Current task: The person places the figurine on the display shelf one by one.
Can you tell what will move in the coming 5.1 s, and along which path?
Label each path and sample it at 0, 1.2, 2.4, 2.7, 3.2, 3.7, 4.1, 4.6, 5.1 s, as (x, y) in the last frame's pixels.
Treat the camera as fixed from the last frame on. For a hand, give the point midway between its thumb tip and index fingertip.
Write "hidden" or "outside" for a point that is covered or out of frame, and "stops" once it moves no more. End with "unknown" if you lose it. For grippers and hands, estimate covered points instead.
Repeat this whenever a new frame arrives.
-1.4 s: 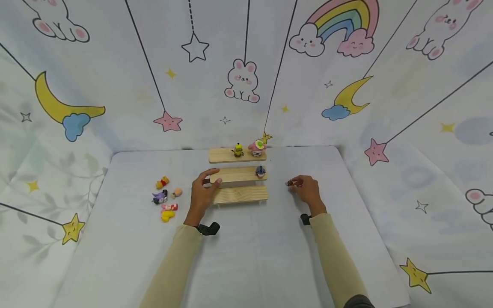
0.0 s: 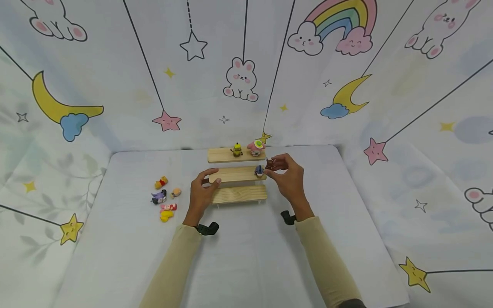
brown bear figurine: (270, 163) (263, 183) (261, 190) stops
left hand: (219, 175) (220, 175) (220, 175) (220, 175) (219, 175) (220, 175) (219, 175) (215, 173) (189, 172)
right hand: (270, 165) (262, 186) (261, 190) (261, 190) (270, 178) (265, 173) stops

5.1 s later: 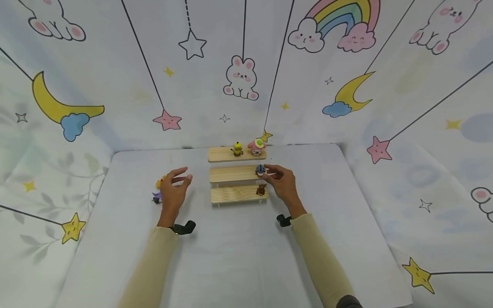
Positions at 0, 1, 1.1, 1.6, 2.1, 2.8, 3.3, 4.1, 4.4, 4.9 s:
Winnie the Pooh figurine: (159, 183) (159, 183) (159, 183) (159, 183) (166, 181) (164, 179) (167, 179) (169, 178) (175, 171) (191, 158)
left hand: (189, 172) (153, 171) (153, 172) (159, 178) (165, 183) (165, 179) (167, 177) (169, 175) (176, 167) (191, 154)

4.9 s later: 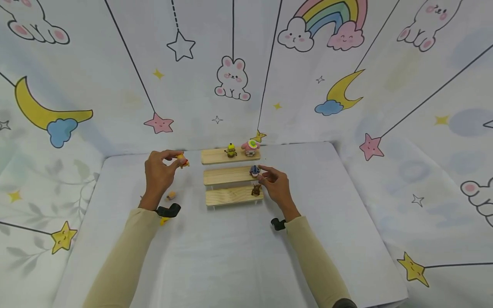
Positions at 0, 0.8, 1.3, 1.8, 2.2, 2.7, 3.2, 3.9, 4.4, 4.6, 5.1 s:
Winnie the Pooh figurine: (183, 161) (202, 154) (208, 153) stops
left hand: (184, 156) (205, 148) (211, 148) (215, 148) (216, 150) (215, 151) (207, 151) (182, 165) (177, 187) (177, 191) (174, 195)

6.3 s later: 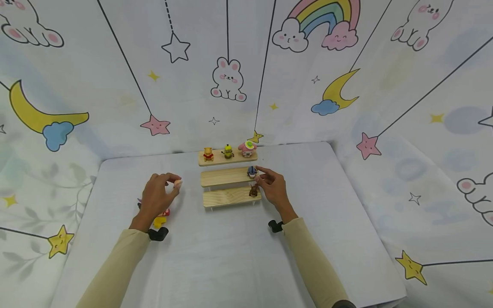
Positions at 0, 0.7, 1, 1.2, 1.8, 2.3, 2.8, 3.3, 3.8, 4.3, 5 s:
small peach-colored figurine: (178, 184) (188, 179) (194, 177) (198, 176) (215, 175) (226, 177) (232, 176) stops
left hand: (180, 183) (190, 177) (196, 176) (200, 176) (217, 174) (229, 176) (235, 176) (235, 174) (235, 176) (235, 174) (224, 177)

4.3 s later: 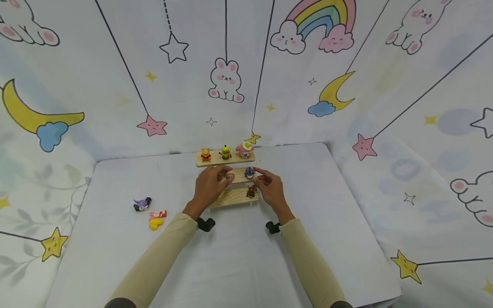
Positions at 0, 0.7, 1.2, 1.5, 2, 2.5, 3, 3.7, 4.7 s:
purple and black Kuromi figurine: (142, 204) (142, 204) (142, 204) (142, 204) (142, 204) (142, 204) (142, 205) (144, 200) (155, 184)
left hand: (233, 175) (222, 177) (199, 179) (182, 180) (154, 188) (141, 201) (142, 203) (145, 200) (161, 184)

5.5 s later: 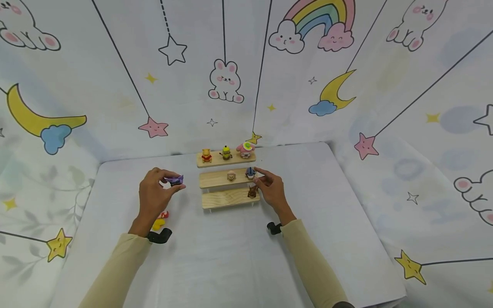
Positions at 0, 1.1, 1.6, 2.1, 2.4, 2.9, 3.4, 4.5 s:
purple and black Kuromi figurine: (174, 181) (205, 178) (206, 177) stops
left hand: (181, 181) (211, 180) (213, 179) (211, 178) (211, 178) (211, 178) (201, 182) (164, 191)

